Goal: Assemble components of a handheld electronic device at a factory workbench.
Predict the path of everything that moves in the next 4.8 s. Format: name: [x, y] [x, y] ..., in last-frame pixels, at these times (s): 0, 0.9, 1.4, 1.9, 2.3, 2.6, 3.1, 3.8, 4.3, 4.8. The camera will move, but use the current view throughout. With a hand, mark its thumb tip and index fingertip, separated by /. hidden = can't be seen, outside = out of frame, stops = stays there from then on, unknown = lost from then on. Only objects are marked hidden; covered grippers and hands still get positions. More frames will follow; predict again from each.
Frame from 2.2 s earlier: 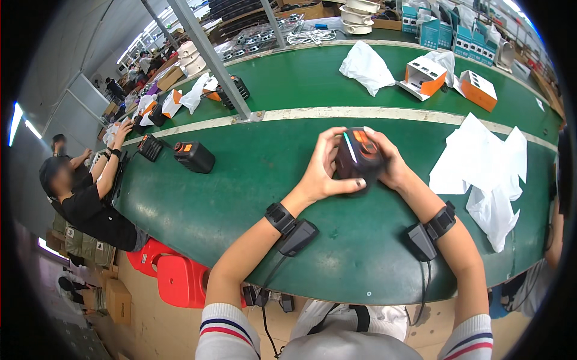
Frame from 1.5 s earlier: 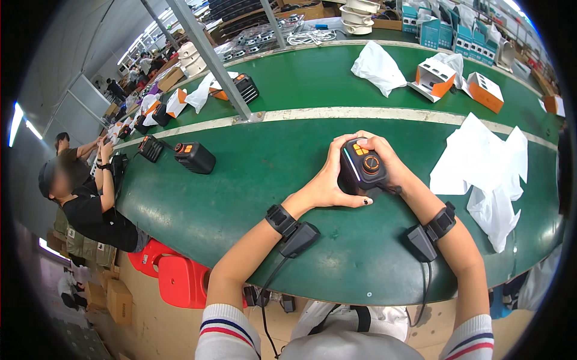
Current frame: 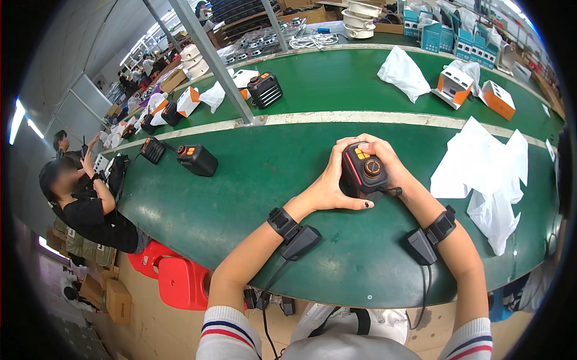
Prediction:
black portable speaker with orange buttons: [363, 170] [345, 171] [348, 170] [348, 170] [342, 168] [346, 168] [342, 168] [233, 180] [280, 126] [367, 79]
right hand: [363, 145]/[352, 147] [356, 149]/[340, 147] [356, 146]/[345, 147] [356, 147]/[343, 147] [353, 149]/[338, 146] [353, 148]/[339, 146] [339, 144]/[326, 143] [301, 146]/[295, 162] [322, 127]/[329, 119] [335, 128]/[339, 119]

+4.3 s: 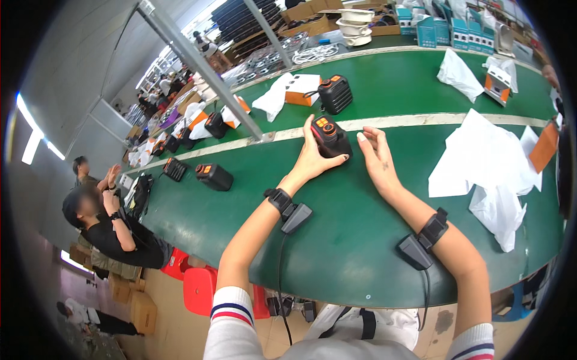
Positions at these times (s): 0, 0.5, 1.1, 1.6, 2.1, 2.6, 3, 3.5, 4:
black portable speaker with orange buttons: [331, 139] [413, 80] [388, 81] stops
black portable speaker with orange buttons: [334, 94] [334, 94] [331, 93] [325, 129] [327, 158] stops
left hand: [346, 159]/[311, 115] [414, 105]/[389, 71] [338, 106]/[322, 81] [341, 143]/[319, 115] [351, 187]/[329, 133] [348, 187]/[329, 137] [346, 187]/[328, 137] unknown
right hand: [360, 138]/[364, 128] [371, 137]/[374, 127] [351, 137]/[350, 132] [365, 113]/[359, 109] [351, 124]/[334, 133] [345, 135]/[332, 135] stops

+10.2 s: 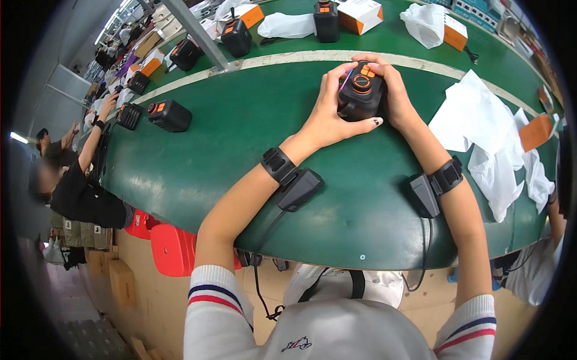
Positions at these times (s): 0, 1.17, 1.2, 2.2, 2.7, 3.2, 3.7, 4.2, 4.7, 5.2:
black portable speaker with orange buttons: [362, 93] [362, 93] [367, 92] [366, 93] [406, 77] [423, 108] [364, 114] [314, 112] [314, 129] [141, 144]
right hand: [375, 64]/[353, 61] [378, 65]/[356, 62] [378, 65]/[357, 63] [373, 72]/[353, 66] [378, 74]/[364, 74] [359, 89]/[342, 82] [349, 83]/[333, 79] [344, 81]/[328, 77] [350, 78]/[332, 74] [329, 78]/[313, 74]

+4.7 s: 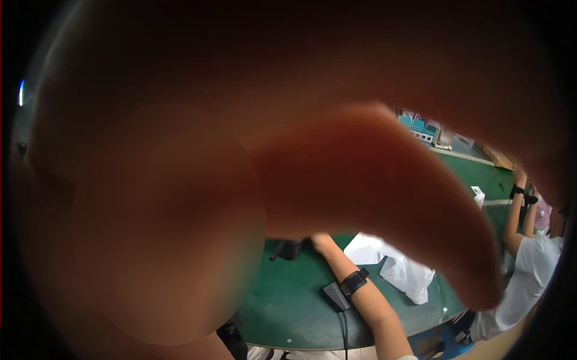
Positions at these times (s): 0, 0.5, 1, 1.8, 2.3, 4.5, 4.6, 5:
black portable speaker with orange buttons: [288, 247] [267, 240] [299, 207] [329, 174] [338, 178] stops
black portable speaker with orange buttons and antenna: [269, 169] [269, 169] [269, 169] [269, 169] [268, 166] hidden [207, 217] [202, 222]
left hand: [144, 206]/[78, 40] [91, 219]/[42, 113] [81, 213]/[43, 110] [104, 179]/[86, 113] [98, 187]/[87, 118] unknown
right hand: [302, 216]/[289, 211] [288, 215]/[277, 210] [275, 238]/[266, 210] [331, 174]/[355, 169] [289, 176]/[302, 162] unknown

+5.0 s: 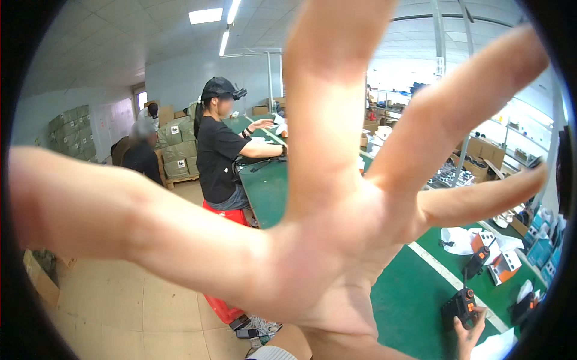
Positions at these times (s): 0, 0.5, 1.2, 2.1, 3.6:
black portable speaker with orange buttons and antenna: [461, 310] [461, 293] [466, 285] [461, 289] [449, 272]
right hand: [459, 319]/[474, 308] [448, 315]/[463, 309] [433, 312]/[454, 301] [429, 314]/[451, 304] [422, 300]/[442, 292]

